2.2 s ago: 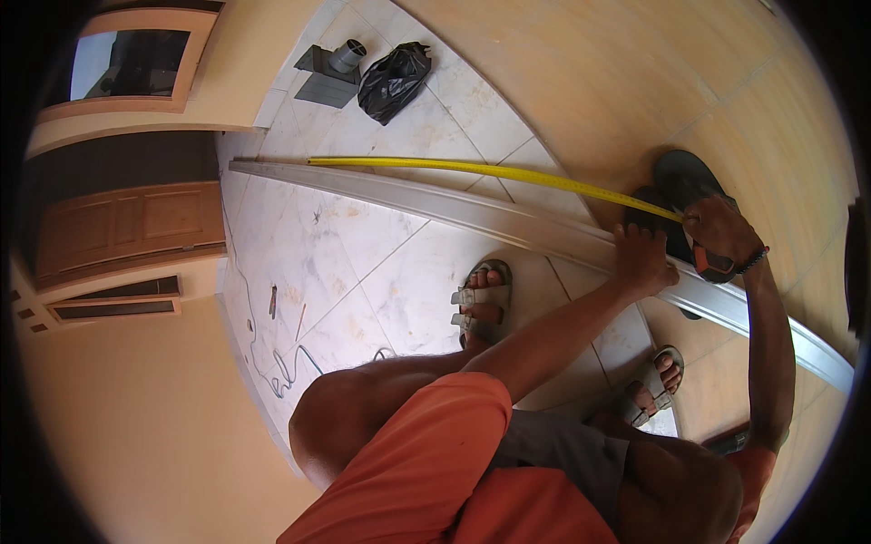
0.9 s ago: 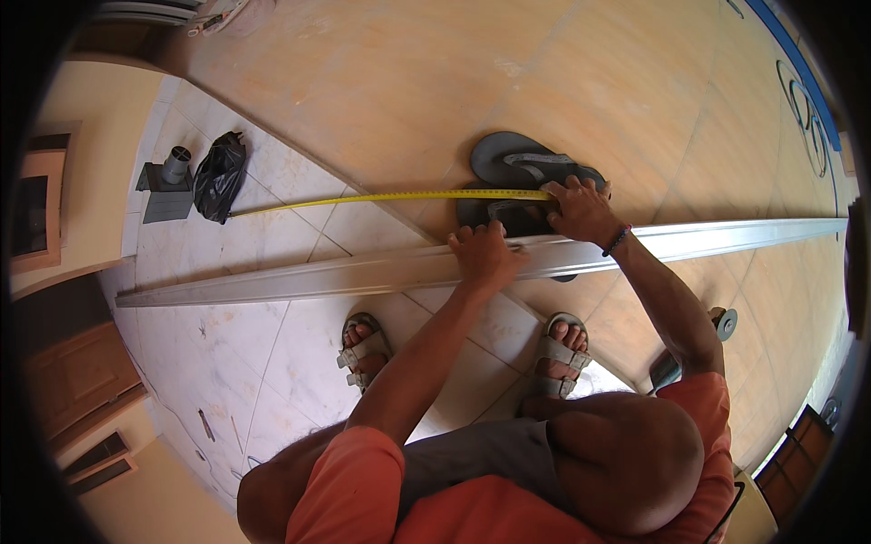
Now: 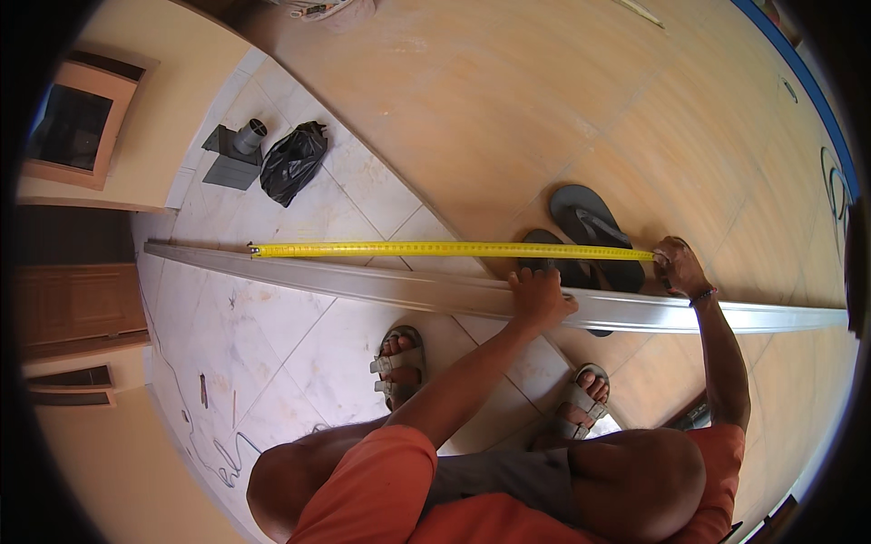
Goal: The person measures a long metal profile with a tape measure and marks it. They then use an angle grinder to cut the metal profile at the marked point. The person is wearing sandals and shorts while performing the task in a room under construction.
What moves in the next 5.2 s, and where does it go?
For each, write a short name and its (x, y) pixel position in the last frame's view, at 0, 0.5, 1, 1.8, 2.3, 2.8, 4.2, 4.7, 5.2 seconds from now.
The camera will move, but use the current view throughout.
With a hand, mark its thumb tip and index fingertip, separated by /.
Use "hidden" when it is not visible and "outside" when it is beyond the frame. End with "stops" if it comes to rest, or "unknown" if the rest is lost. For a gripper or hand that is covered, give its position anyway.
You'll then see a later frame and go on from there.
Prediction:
long silver metal profile: (524, 301) (530, 298) (530, 302) (546, 307) (545, 306) (547, 306) (544, 305) stops
orange and black tape measure with yellow blade: (667, 262) (687, 270) (716, 276) (725, 276) (723, 268) (708, 255) (657, 270) (602, 311) (599, 307)
right hand: (653, 260)/(653, 254) (647, 249)/(645, 245) (658, 268)/(650, 259) (704, 277)/(710, 241) (715, 285)/(722, 261) (700, 273)/(704, 250) (650, 260)/(653, 256) (588, 315)/(589, 311) (585, 310)/(582, 305)

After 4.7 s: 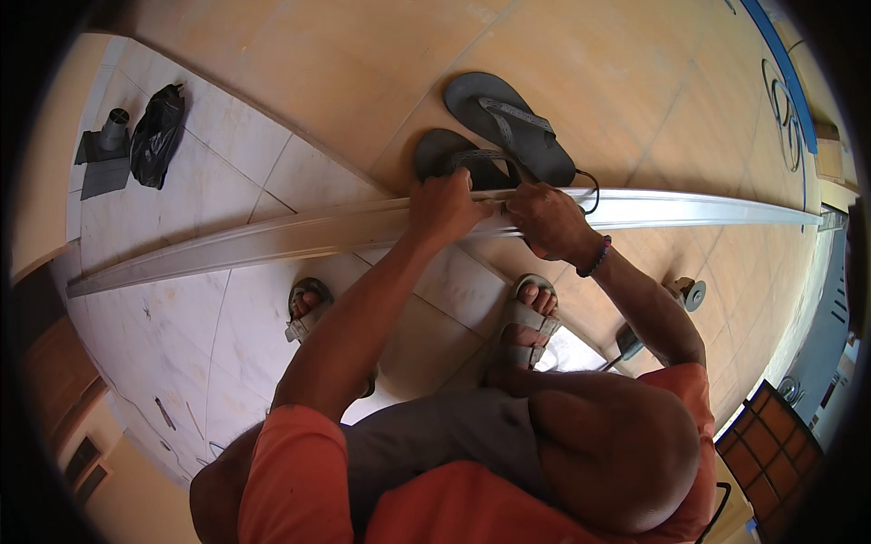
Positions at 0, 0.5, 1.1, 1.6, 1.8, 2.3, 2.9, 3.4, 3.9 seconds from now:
orange and black tape measure with yellow blade: (533, 214) (529, 209) (525, 207) (525, 200) (527, 201) (599, 275) (603, 266) (600, 270) (599, 275)
left hand: (486, 209)/(464, 192) (489, 210)/(466, 190) (491, 210)/(467, 188) (491, 209)/(466, 191) (488, 211)/(465, 189) (481, 204)/(448, 184) (481, 211)/(443, 199) (481, 215)/(442, 200) (478, 208)/(442, 191)
right hand: (518, 220)/(517, 215) (513, 214)/(507, 209) (513, 212)/(506, 211) (509, 209)/(510, 207) (507, 213)/(507, 210) (591, 254)/(588, 251) (594, 275)/(609, 240) (587, 290)/(615, 239) (587, 297)/(622, 243)

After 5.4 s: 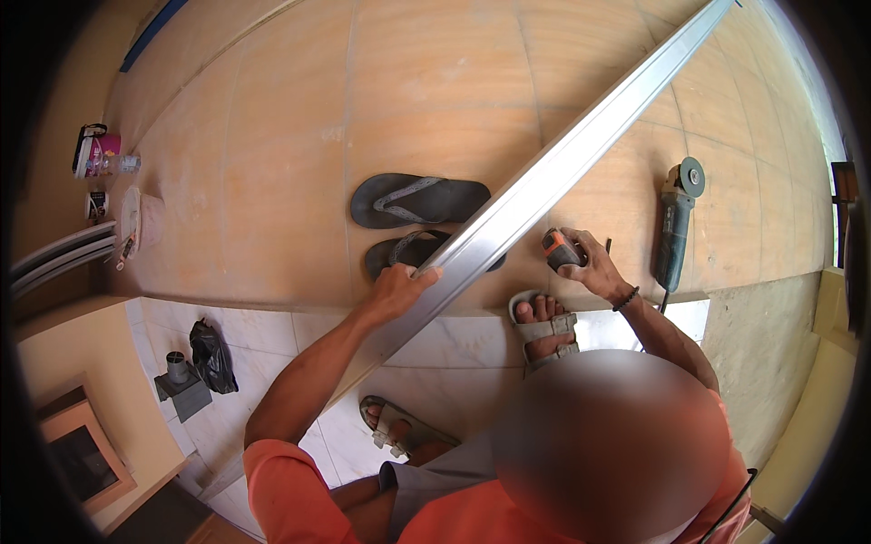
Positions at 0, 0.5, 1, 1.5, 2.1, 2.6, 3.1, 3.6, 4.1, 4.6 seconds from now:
long silver metal profile: (446, 272) (471, 241) (480, 230) (489, 218) (486, 216) (483, 215) (483, 211) (485, 207) stops
orange and black tape measure with yellow blade: (562, 250) (531, 230) (527, 229) (550, 204) (546, 202) (542, 200) (536, 201) (523, 205) stops
blue-grey angle grinder: (675, 226) (675, 226) (675, 226) (675, 226) (675, 226) (675, 226) (675, 226) (671, 222) (674, 243) (633, 239)
left hand: (439, 272)/(417, 287) (476, 215)/(460, 248) (497, 193)/(479, 227) (510, 183)/(494, 206) (507, 176)/(480, 193) (506, 172)/(491, 183) (504, 171)/(485, 185) (502, 165)/(499, 170) (555, 209)/(546, 204) (649, 253)/(642, 243)
right hand: (561, 273)/(565, 227) (507, 241)/(513, 207) (506, 234)/(516, 199) (533, 216)/(528, 196) (527, 205)/(522, 184) (522, 207)/(517, 186) (543, 203)/(542, 181) (659, 239)/(688, 228) (673, 274)/(668, 253) (644, 287)/(620, 247)

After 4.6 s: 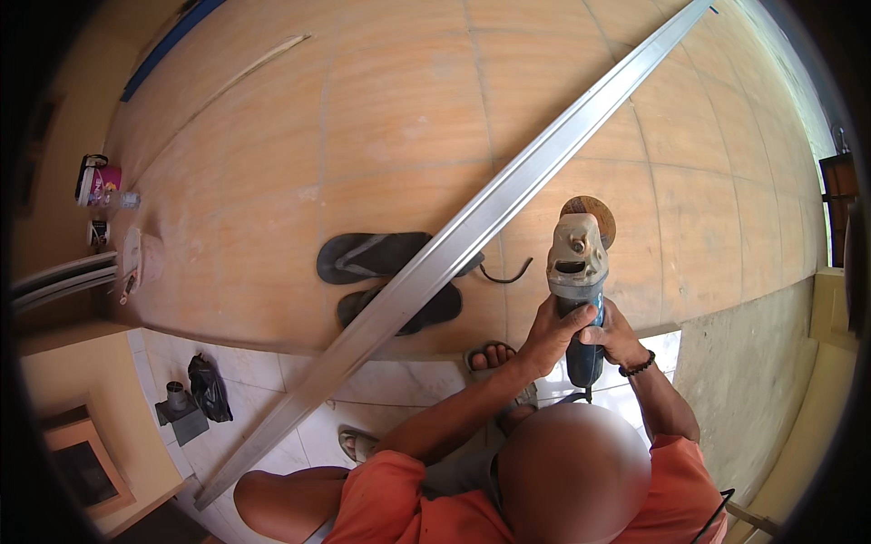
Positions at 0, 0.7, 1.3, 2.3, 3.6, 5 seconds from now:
long silver metal profile: (431, 268) (431, 268) (431, 268) (416, 278) stops
blue-grey angle grinder: (578, 288) (584, 286) (590, 286) (442, 260) (452, 255) (452, 253)
left hand: (587, 306)/(589, 291) (559, 283)/(575, 301) (562, 282)/(589, 294) (437, 283)/(409, 252) (447, 282)/(414, 254) (447, 280)/(416, 254)
right hand: (583, 338)/(569, 295) (605, 323)/(557, 306) (609, 324)/(566, 313) (454, 299)/(474, 264) (462, 293)/(484, 264) (461, 291)/(485, 266)

